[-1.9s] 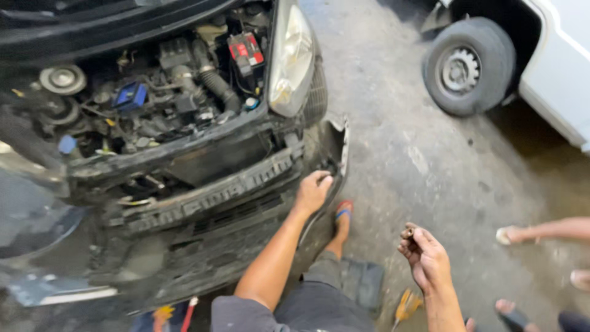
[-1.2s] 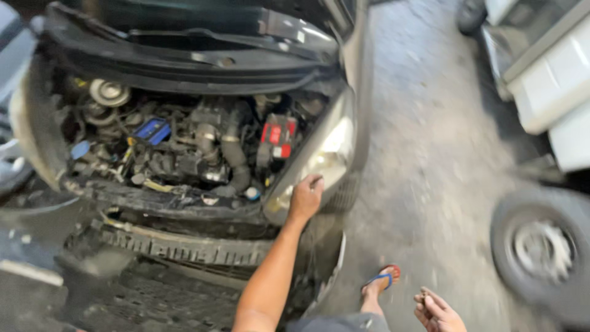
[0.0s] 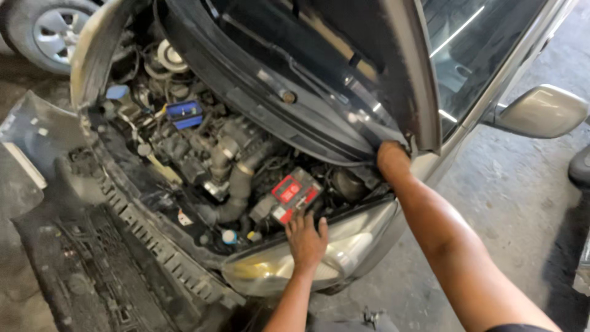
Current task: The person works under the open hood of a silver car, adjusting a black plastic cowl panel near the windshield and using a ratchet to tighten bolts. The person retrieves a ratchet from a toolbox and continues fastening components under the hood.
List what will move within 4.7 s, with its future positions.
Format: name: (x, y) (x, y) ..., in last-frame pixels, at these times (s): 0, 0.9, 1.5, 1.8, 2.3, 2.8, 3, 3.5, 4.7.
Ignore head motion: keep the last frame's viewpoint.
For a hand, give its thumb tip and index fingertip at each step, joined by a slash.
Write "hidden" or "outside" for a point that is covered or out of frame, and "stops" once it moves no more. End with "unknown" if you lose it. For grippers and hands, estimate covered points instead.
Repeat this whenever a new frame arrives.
left hand: (324, 223)/(310, 213) (336, 97)/(313, 88) (326, 95)/(317, 92) stops
right hand: (388, 157)/(387, 158) (391, 161)/(390, 161) (395, 167)/(395, 167) (395, 172)/(395, 170) (394, 173)/(395, 172) (392, 174)/(394, 173) (391, 174)/(393, 174) (390, 174)/(393, 174) (386, 171)/(388, 171)

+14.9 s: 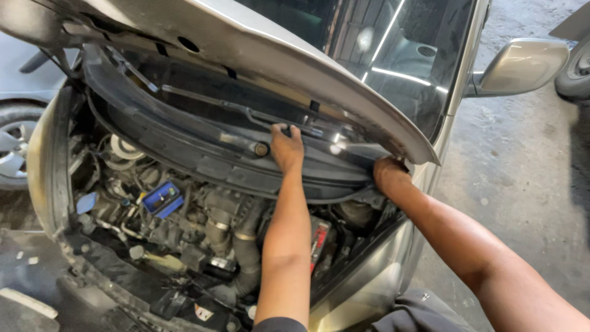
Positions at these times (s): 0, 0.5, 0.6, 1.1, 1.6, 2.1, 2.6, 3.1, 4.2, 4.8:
left hand: (294, 125)/(284, 126) (294, 125)/(283, 126) (294, 126)/(283, 126) (296, 124)/(283, 122) (331, 282)/(315, 260) outside outside outside outside outside
right hand: (383, 171)/(387, 168) (379, 171)/(383, 167) (379, 169)/(383, 166) (379, 171)/(380, 164) (371, 274)/(369, 261) outside outside outside outside outside

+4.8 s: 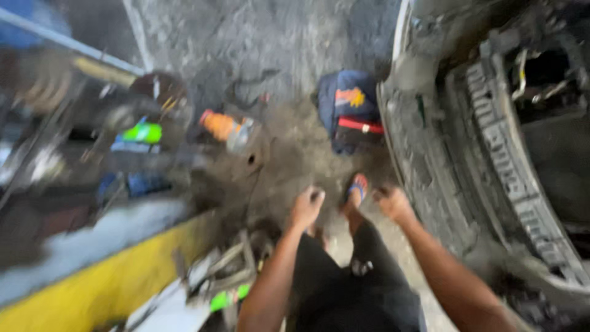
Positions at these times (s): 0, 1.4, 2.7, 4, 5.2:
left hand: (324, 197)/(321, 194) (323, 131)/(324, 126) (320, 136)/(318, 136) (312, 153)/(311, 153) (312, 147)/(309, 149)
right hand: (375, 195)/(378, 193) (354, 143)/(362, 144) (337, 139)/(336, 148) (333, 140)/(339, 137) (331, 135)/(335, 135)

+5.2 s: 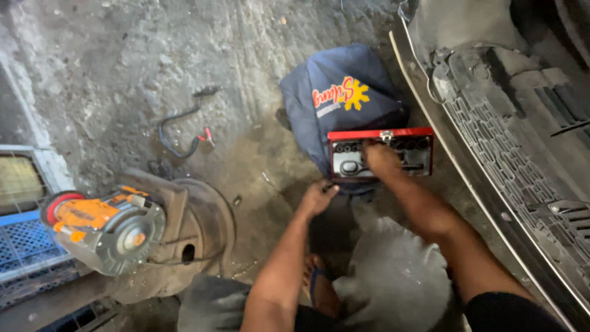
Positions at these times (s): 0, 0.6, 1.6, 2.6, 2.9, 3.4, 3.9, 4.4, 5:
black ratchet wrench: hidden (357, 167) (354, 175) (373, 183) (378, 186) (360, 203) hidden hidden hidden
socket with extension bar: hidden (342, 162) (342, 168) (327, 168) (325, 175) (354, 225) outside hidden hidden
left hand: (338, 187)/(332, 183) (340, 159)/(342, 160) (350, 170)/(351, 164) (337, 172)/(334, 184) (334, 176)/(333, 187) (335, 194)/(336, 211) outside unknown
right hand: (365, 149)/(371, 145) (357, 171)/(355, 164) (354, 178)/(351, 166) (391, 183)/(397, 175) (383, 194)/(386, 176) (354, 217)/(362, 193) unknown

